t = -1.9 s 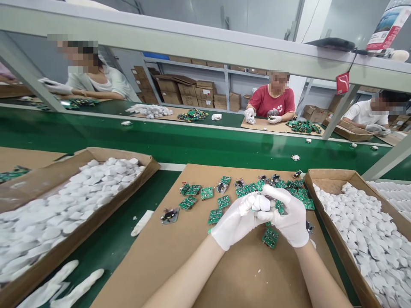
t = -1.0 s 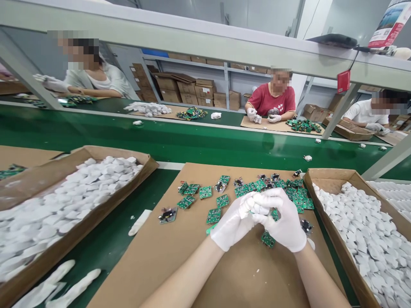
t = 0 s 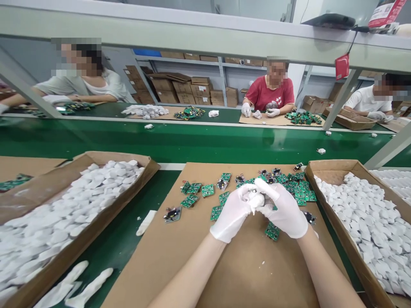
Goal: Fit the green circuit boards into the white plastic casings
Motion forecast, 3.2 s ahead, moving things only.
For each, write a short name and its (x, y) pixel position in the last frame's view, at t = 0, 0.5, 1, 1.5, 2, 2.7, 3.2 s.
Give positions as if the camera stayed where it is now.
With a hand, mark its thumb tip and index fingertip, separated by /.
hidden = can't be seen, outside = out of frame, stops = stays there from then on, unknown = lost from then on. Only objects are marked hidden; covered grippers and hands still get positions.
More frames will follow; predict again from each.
left hand: (266, 198)/(262, 195) (266, 192)/(261, 202) (268, 199)/(260, 209) (262, 191)/(265, 200) (262, 195)/(260, 201) (255, 194)/(256, 211) (248, 196)/(258, 180)
right hand: (257, 202)/(255, 180) (260, 205)/(264, 188) (271, 197)/(273, 182) (275, 193)/(261, 191) (260, 210)/(261, 181) (258, 215)/(259, 183) (257, 210)/(272, 172)

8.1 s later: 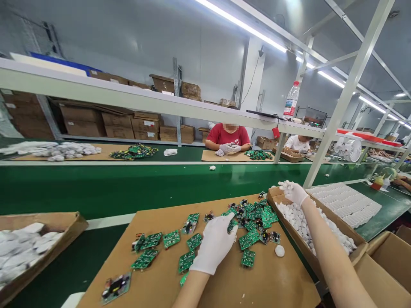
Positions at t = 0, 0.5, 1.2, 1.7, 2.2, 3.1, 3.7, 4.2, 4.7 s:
green circuit board: (232, 224) (220, 220) (223, 219) (222, 219) (224, 215) (225, 218) (226, 213) (228, 213) (229, 213)
handful of white plastic casings: hidden (246, 211) (243, 217) (244, 221) (246, 221) (246, 222) (244, 220) (248, 221) (247, 222)
left hand: (233, 226)/(234, 214) (217, 214)/(227, 215) (222, 215)/(224, 213) (220, 216)/(222, 213) (223, 212)/(224, 205) (222, 218)/(221, 209) (224, 214)/(221, 205) (232, 214)/(225, 202) (228, 211)/(225, 202)

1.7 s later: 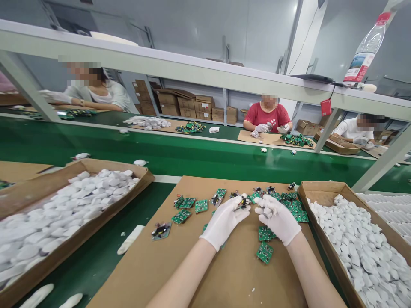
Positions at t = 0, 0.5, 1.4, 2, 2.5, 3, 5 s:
handful of white plastic casings: (266, 211) (268, 212) (268, 214) (265, 211) (269, 215) (268, 216) (287, 205)
left hand: (243, 198)/(245, 195) (244, 197)/(247, 189) (243, 202)/(244, 191) (245, 199)/(244, 188) (253, 203)/(248, 186) (248, 199)/(248, 187) (247, 200)/(248, 193)
right hand: (263, 204)/(265, 198) (268, 210)/(264, 197) (266, 197)/(267, 202) (266, 207)/(260, 196) (270, 193)/(263, 208) (264, 202)/(260, 200) (272, 192)/(269, 193)

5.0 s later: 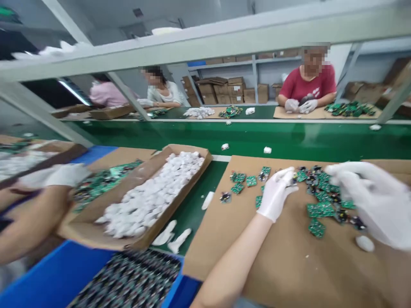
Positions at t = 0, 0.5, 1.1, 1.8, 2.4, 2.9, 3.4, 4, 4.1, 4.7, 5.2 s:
green circuit board: (293, 179) (296, 180) (301, 179) (305, 182) (309, 188) (306, 184) (313, 185) (311, 190) (315, 188) (307, 190) (311, 191)
handful of white plastic casings: (350, 184) (315, 191) (317, 189) (322, 191) (324, 193) (326, 195) (328, 197) (324, 198) (327, 200) (323, 203) (323, 202)
left hand: (297, 176)/(296, 169) (293, 174)/(295, 171) (307, 180)/(304, 169) (311, 182)/(308, 172) (315, 191)/(310, 178) (312, 184)/(305, 175) (316, 184)/(314, 186) (318, 188)/(314, 186) (316, 186)/(312, 183) (313, 185)/(311, 179) (314, 185)/(313, 188)
right hand: (329, 169)/(324, 169) (313, 180)/(305, 179) (311, 179)/(302, 173) (313, 184)/(307, 174) (313, 181)/(308, 185) unknown

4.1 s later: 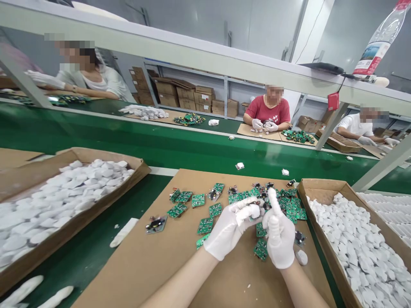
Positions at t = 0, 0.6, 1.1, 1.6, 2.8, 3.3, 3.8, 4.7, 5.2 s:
green circuit board: (259, 209) (252, 212) (253, 213) (255, 212) (251, 205) (255, 207) (255, 209) (256, 208) (254, 214)
handful of white plastic casings: (268, 221) (263, 225) (263, 224) (263, 220) (275, 210) (274, 217) (266, 219) stops
left hand: (259, 208)/(258, 204) (258, 206)/(259, 199) (256, 206)/(257, 209) (245, 203)/(254, 208) (242, 196)/(242, 206) (247, 198)/(249, 200) (254, 203)/(256, 209) (249, 205)/(254, 205) (257, 216)/(246, 222)
right hand: (268, 217)/(265, 192) (255, 227)/(256, 198) (256, 221)/(258, 194) (253, 217)/(253, 195) (282, 198)/(269, 186) (275, 198)/(263, 191) (256, 211)/(254, 195) (249, 224)/(275, 188) (254, 217)/(258, 192)

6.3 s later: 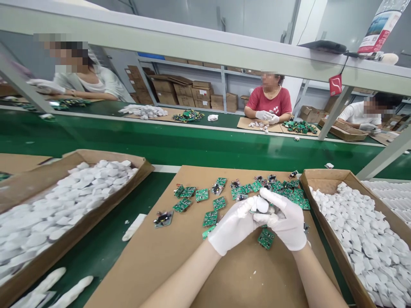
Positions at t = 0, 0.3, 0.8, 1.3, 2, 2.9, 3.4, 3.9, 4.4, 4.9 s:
green circuit board: (263, 208) (257, 212) (255, 211) (255, 212) (256, 213) (252, 208) (257, 209) (256, 214) (255, 212) (256, 210)
handful of white plastic casings: (275, 211) (273, 212) (266, 215) (266, 215) (267, 215) (270, 215) (271, 215) (269, 214) stops
left hand: (254, 198)/(258, 215) (257, 204)/(261, 219) (253, 202)/(253, 220) (254, 202)/(258, 210) (253, 200)/(246, 217) (254, 204)/(255, 202) (250, 200)/(246, 218) (260, 209)/(247, 217) (265, 208)/(258, 217) (249, 201)/(253, 222)
right hand: (255, 213)/(259, 190) (259, 210)/(255, 196) (255, 214)/(252, 196) (257, 213)/(249, 197) (253, 219)/(264, 189) (256, 221)/(258, 193) (255, 217)/(259, 189) (253, 218)/(249, 191) (251, 216)/(252, 189) (254, 219)/(251, 194)

